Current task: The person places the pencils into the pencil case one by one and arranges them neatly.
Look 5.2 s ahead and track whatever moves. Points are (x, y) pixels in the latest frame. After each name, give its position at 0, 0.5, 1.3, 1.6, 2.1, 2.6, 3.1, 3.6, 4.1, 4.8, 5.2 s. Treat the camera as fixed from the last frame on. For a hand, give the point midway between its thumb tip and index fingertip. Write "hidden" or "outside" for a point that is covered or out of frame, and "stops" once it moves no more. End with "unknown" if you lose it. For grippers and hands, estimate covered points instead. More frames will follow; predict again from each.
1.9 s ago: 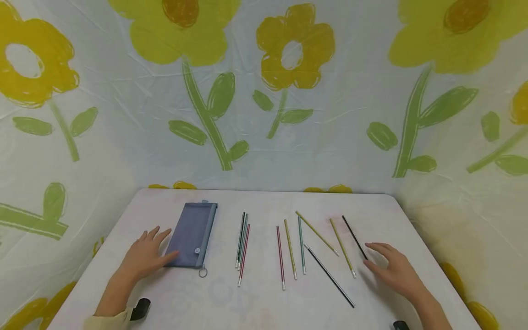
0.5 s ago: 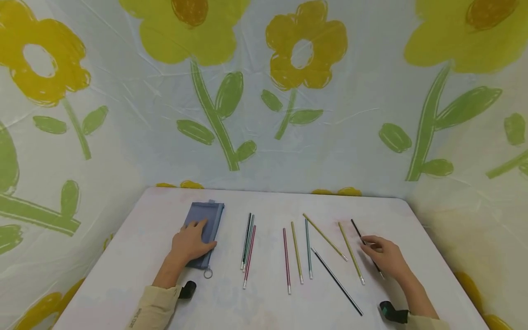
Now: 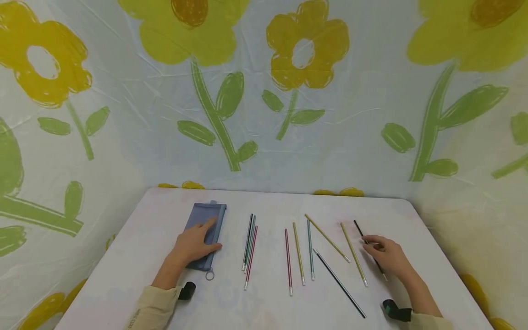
blue mesh pencil case: (204, 236) (203, 235) (198, 234) (189, 235) (185, 233) (195, 239) (193, 238) (206, 242) (223, 245) stops
black striped pencil: (369, 247) (369, 247) (369, 247) (367, 250) (366, 250) (367, 252) (367, 249) (340, 241) (291, 240) (247, 237) (242, 244)
left hand: (226, 232) (221, 230) (213, 235) (205, 233) (202, 230) (209, 234) (210, 232) (220, 236) (235, 240) stops
right hand: (370, 243) (371, 242) (367, 241) (367, 241) (368, 242) (369, 241) (368, 236) (344, 225) (295, 225) (260, 223) (253, 230)

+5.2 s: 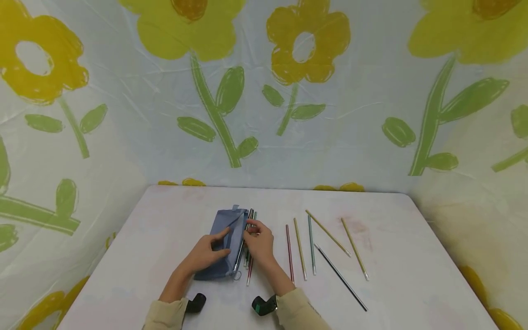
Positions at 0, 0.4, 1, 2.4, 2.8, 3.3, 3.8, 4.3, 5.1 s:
blue mesh pencil case: (224, 243) (223, 243) (223, 244) (214, 241) (216, 240) (217, 237) (219, 238) (224, 240) (224, 240)
yellow striped pencil: (354, 247) (354, 247) (354, 247) (353, 248) (354, 248) (355, 250) (345, 237) (270, 223) (241, 231)
left hand: (239, 239) (239, 239) (238, 242) (229, 227) (231, 226) (232, 225) (231, 229) (234, 232) (236, 231)
right hand: (254, 227) (249, 231) (244, 226) (356, 237) (357, 241) (359, 241) (349, 227) (278, 213) (248, 225)

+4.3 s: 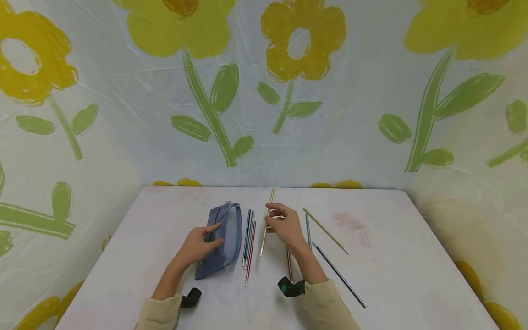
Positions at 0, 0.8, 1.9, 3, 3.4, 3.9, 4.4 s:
yellow striped pencil: (267, 223) (238, 231) (227, 235) hidden hidden hidden hidden
yellow striped pencil: (325, 230) (325, 230) (325, 230) (326, 231) (326, 234) (296, 226) (256, 230)
right hand: (275, 212) (245, 225) (272, 218) (330, 228) (329, 229) (302, 219) (262, 224)

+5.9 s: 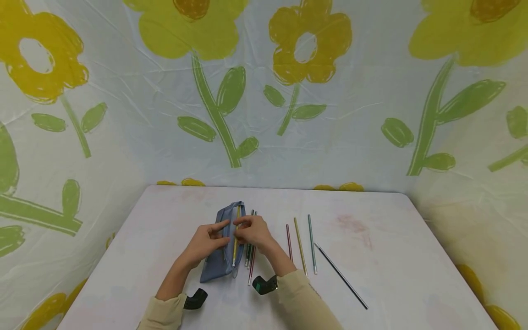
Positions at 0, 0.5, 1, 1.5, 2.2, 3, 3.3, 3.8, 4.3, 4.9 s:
dark blue striped pencil: (340, 275) (340, 275) (340, 275) (343, 277) (344, 276) (312, 254) (288, 251) (255, 243) (244, 238) (239, 237)
right hand: (243, 229) (250, 229) (318, 237) (341, 272) (342, 271) (310, 247) (287, 244) (258, 235) (248, 229) (244, 228)

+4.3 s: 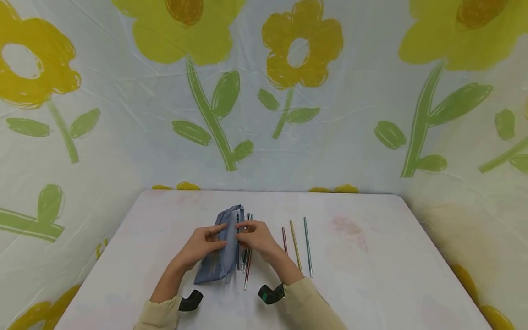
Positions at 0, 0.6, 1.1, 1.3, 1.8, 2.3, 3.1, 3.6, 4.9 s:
teal striped pencil: (308, 247) (308, 247) (308, 247) (308, 247) (308, 247) (313, 249) (316, 251) (295, 248) (239, 244)
right hand: (244, 233) (239, 232) (259, 229) (276, 229) (313, 231) (316, 239) (316, 239) (298, 236) (246, 231)

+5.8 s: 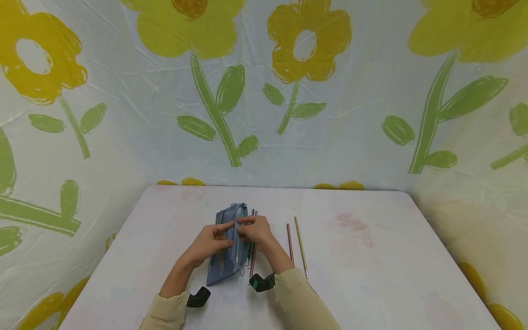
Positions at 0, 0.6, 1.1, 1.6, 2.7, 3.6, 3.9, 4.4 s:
blue mesh pencil case: (228, 244) (228, 242) (227, 243) (217, 242) stops
yellow striped pencil: (301, 247) (301, 247) (302, 247) (302, 247) (299, 246) (256, 247) (245, 242) (234, 239)
left hand: (243, 233) (242, 232) (242, 234) (234, 233) stops
right hand: (246, 226) (262, 223) (299, 224) (307, 235) (305, 236) (259, 236) (249, 229) (240, 225)

